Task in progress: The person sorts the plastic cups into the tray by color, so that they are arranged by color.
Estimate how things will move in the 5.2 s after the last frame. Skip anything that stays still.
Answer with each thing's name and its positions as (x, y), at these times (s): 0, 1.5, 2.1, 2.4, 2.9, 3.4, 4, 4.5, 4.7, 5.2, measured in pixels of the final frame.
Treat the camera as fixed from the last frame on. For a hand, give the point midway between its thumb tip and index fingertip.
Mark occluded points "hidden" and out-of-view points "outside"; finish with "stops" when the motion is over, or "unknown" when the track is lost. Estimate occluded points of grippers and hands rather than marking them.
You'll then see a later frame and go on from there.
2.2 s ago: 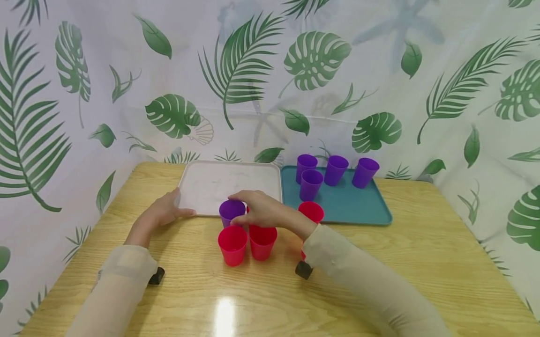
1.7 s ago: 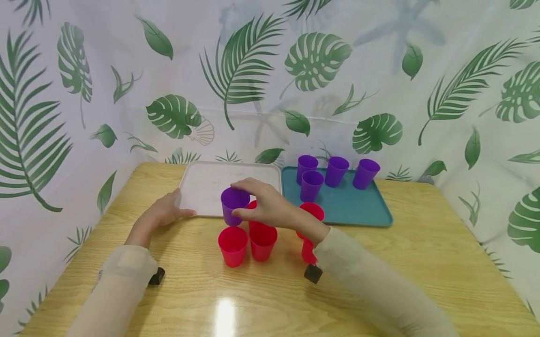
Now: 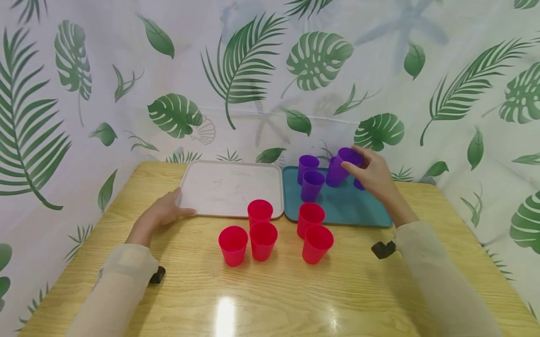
purple plastic cup: (343, 165) (340, 186) stops
right hand: (348, 157) (344, 176) (354, 175) (357, 176) (362, 181) (373, 188) (384, 200) (382, 205) stops

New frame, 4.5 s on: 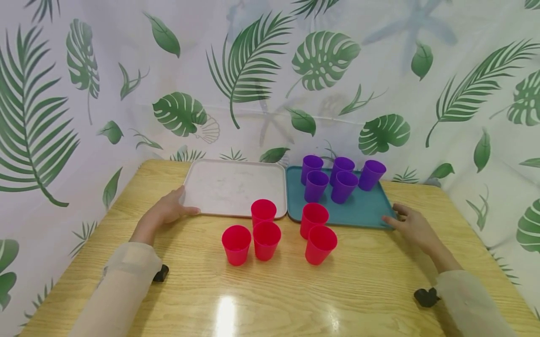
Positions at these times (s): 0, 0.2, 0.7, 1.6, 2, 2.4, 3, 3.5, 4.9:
red plastic cup: (236, 244) (236, 244) (236, 244) (236, 244) (236, 244) (236, 244) (236, 244) (236, 244) (208, 164)
left hand: (206, 195) (207, 195) (207, 195) (214, 193) (231, 195) (243, 210) (250, 229) (252, 232) (223, 153)

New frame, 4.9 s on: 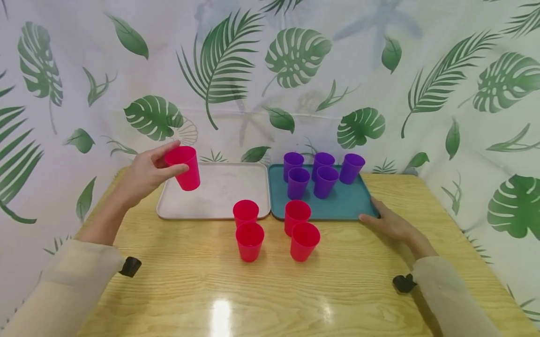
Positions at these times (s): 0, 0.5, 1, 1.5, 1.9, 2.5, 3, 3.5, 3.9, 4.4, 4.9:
red plastic cup: (185, 168) (183, 153) (176, 164) (180, 170) stops
left hand: (199, 155) (198, 141) (191, 152) (194, 160) (195, 161) (194, 144) (210, 155) (239, 184) (249, 197) (257, 204) (261, 206)

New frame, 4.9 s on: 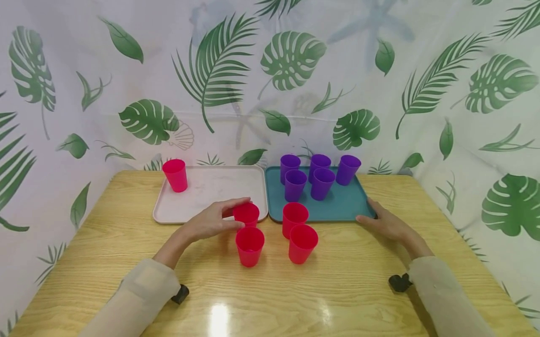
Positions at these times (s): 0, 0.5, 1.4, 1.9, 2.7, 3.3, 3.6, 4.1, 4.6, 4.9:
red plastic cup: (246, 216) (244, 211) (228, 178) (205, 180) (166, 184) (167, 190) stops
left hand: (258, 208) (257, 199) (240, 167) (218, 168) (181, 171) (181, 178) (177, 176) (178, 163) (216, 178) (233, 194)

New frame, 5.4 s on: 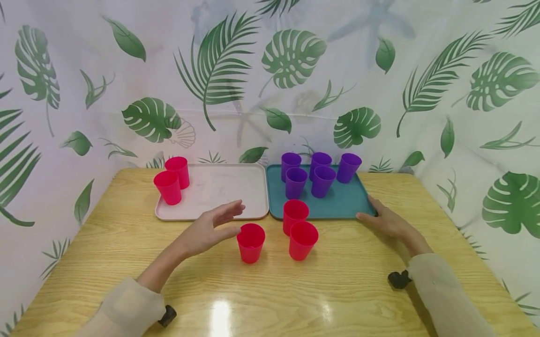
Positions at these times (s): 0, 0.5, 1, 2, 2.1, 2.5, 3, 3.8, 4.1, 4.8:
red plastic cup: (251, 242) (251, 242) (253, 243) (255, 231) (253, 227) (247, 212) (234, 193) (215, 168) (210, 169) (207, 174)
left hand: (253, 212) (263, 227) (267, 229) (269, 215) (267, 212) (261, 198) (247, 180) (227, 158) (223, 158) (219, 164)

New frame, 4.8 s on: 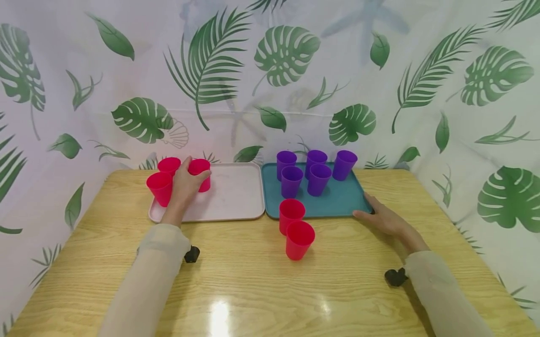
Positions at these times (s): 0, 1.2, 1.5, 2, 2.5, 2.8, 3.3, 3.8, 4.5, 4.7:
left hand: (214, 164) (209, 143) (218, 145) (247, 162) (271, 186) (278, 193) (285, 196) (288, 198) (294, 202) (296, 204)

